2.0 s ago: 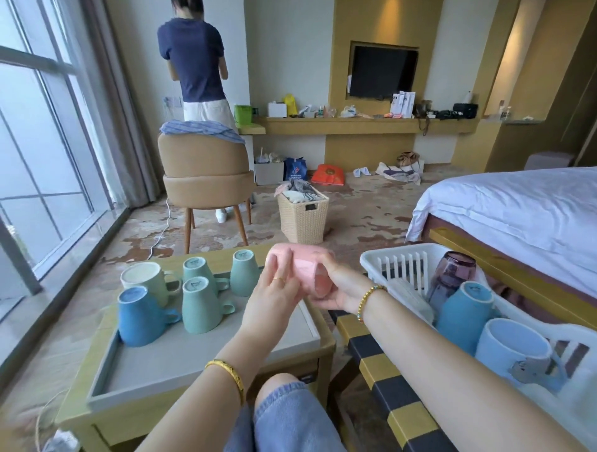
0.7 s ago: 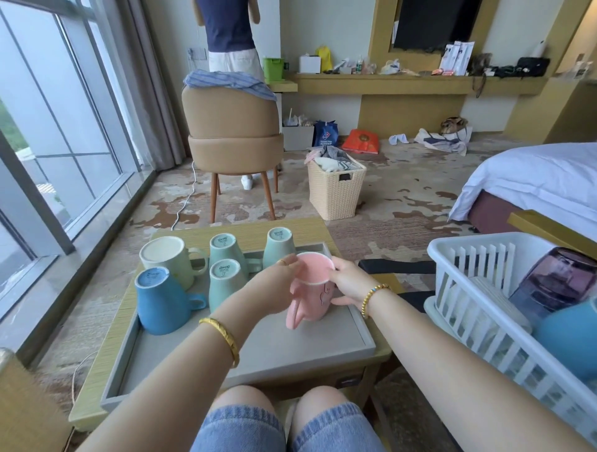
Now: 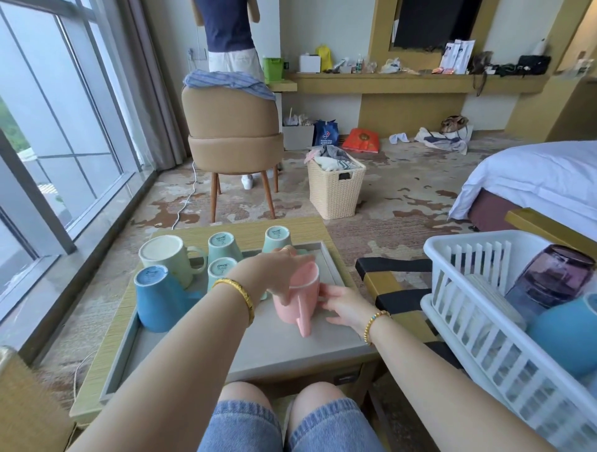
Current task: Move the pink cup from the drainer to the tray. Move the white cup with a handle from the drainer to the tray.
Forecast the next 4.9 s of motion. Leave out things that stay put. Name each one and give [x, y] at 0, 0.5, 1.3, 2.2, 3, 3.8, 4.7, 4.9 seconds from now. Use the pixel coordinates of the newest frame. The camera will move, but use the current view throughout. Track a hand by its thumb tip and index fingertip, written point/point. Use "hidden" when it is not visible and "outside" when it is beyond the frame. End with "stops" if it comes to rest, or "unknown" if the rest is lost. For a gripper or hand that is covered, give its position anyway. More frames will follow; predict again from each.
pink mug: [298, 294] [297, 288] [290, 281] [292, 281] [287, 277] stops
blue tapered mug: [567, 334] [567, 334] [567, 334] [567, 334] [567, 334] [574, 335] [579, 299] [567, 290]
left hand: [283, 302]/[313, 253] [318, 291]/[293, 250] [300, 286]/[283, 251] [299, 285]/[281, 236] [540, 301]/[533, 286] [557, 336]/[547, 311] outside/[542, 258] outside/[548, 259]
right hand: [323, 303]/[310, 286] [324, 285]/[317, 294] [316, 269]/[303, 267] [325, 290]/[320, 274] [592, 281]/[557, 271] [562, 309]/outside [584, 278]/outside outside

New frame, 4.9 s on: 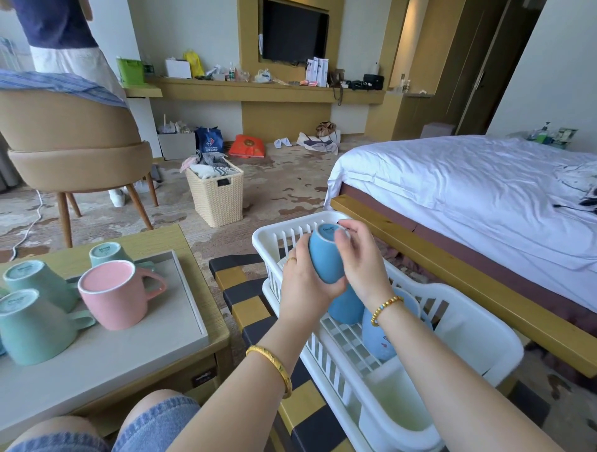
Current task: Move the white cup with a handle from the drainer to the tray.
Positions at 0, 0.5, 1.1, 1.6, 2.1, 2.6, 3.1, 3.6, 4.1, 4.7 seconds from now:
blue tapered mug: [327, 253] [218, 227] [12, 331] outside outside outside outside stops
blue tapered mug: [346, 307] [346, 307] [346, 307] [346, 307] [346, 307] [346, 307] [346, 307] [346, 307] [349, 295] [352, 274]
left hand: [349, 273]/[311, 232] [228, 254]/[193, 198] outside outside outside outside [39, 266]/[50, 254] [319, 280]/[324, 273] [329, 283]/[330, 281] [344, 287]/[326, 257]
right hand: [333, 231]/[334, 224] [253, 237]/[237, 220] [20, 341]/[18, 343] outside outside outside [110, 269]/[114, 264] [347, 250]/[340, 249] [334, 283]/[355, 274] [344, 258]/[364, 249]

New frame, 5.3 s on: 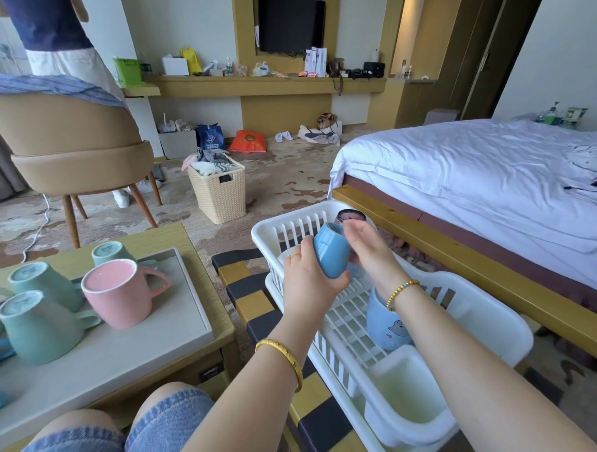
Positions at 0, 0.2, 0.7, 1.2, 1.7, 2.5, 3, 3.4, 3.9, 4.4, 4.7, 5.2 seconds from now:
blue tapered mug: [332, 250] [326, 244] [244, 238] [51, 313] [27, 363] [29, 370] stops
left hand: [346, 268]/[313, 236] [347, 260]/[312, 232] [262, 241]/[237, 218] [80, 321]/[56, 283] [48, 362]/[21, 336] [48, 368]/[21, 328] [44, 360]/[17, 329] [69, 265]/[76, 250] [302, 259]/[305, 259] [313, 273]/[326, 271] [307, 272]/[307, 262] [300, 291]/[302, 259]
right hand: [339, 222]/[336, 229] [349, 232]/[329, 232] [286, 237]/[272, 238] [108, 310]/[106, 312] [84, 354]/[88, 355] [82, 360]/[82, 360] [77, 358]/[86, 352] [148, 261]/[139, 273] [332, 240]/[320, 241] [361, 265]/[365, 262] [311, 264]/[312, 266] [302, 283]/[321, 260]

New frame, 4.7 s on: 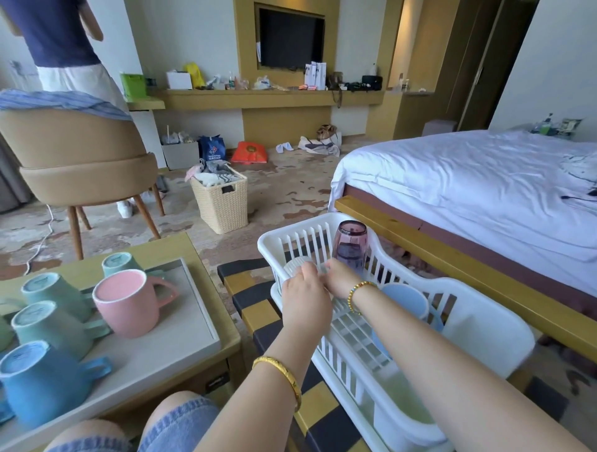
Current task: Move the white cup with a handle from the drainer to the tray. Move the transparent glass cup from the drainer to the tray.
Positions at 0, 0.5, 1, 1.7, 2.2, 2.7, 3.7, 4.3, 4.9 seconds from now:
white ribbed mug with black handle: [300, 269] [302, 270] [309, 264] [236, 230] [99, 279] [124, 306] [135, 340] [111, 360] [111, 360]
left hand: [313, 282]/[314, 272] [307, 301]/[308, 269] [307, 295]/[307, 262] [238, 250]/[240, 191] [134, 307]/[94, 250] [157, 317]/[107, 283] [152, 344]/[116, 314] [40, 312]/[45, 292] outside
right hand: [317, 274]/[318, 276] [308, 293]/[325, 270] [310, 264]/[326, 262] [253, 210]/[239, 217] [152, 259]/[138, 266] [177, 297]/[170, 290] [182, 318]/[179, 312] [131, 290]/[117, 282] outside

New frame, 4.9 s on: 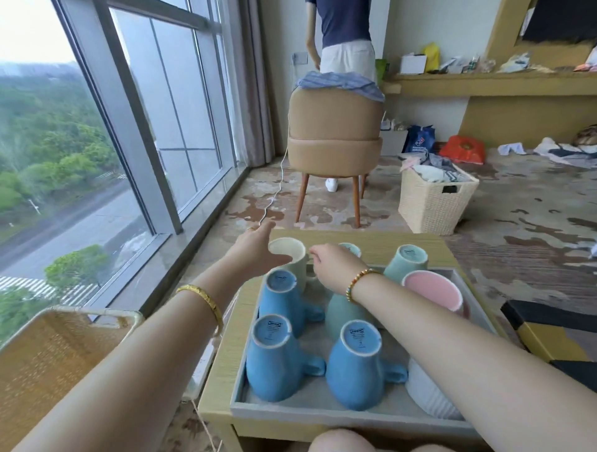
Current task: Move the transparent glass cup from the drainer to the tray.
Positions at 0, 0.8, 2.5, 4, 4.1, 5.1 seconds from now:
blue tapered mug: [283, 298] [283, 298] [295, 300] [288, 304] stops
left hand: [290, 257]/[273, 221] [296, 267]/[297, 224] [303, 290]/[282, 272] [284, 355]/[280, 302] [282, 351]/[280, 303] [286, 290]/[268, 308]
right hand: [318, 257]/[314, 264] [318, 257]/[307, 263] [311, 284]/[306, 270] [304, 392]/[291, 379] [300, 397]/[290, 377] [260, 373]/[300, 338]

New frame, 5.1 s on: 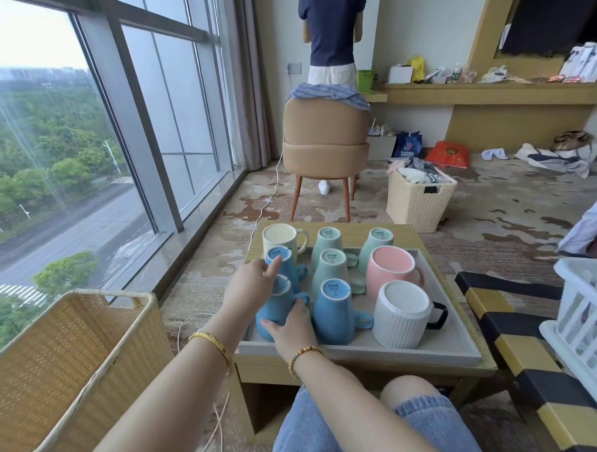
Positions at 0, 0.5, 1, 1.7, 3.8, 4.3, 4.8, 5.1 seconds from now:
blue tapered mug: [275, 306] [275, 307] [275, 306] [285, 319] stops
left hand: [280, 256]/[266, 272] [290, 265]/[273, 249] [290, 256]/[272, 251] [310, 245]/[317, 231] [333, 264]/[323, 246] [334, 272]/[331, 241] [338, 270]/[324, 248] [341, 280]/[340, 269]
right hand: [260, 318]/[291, 297] [258, 320]/[292, 290] [259, 321]/[293, 289] [352, 246]/[348, 239] [342, 270]/[337, 268] [345, 271]/[342, 267] [352, 277]/[348, 273] [348, 289]/[336, 291]

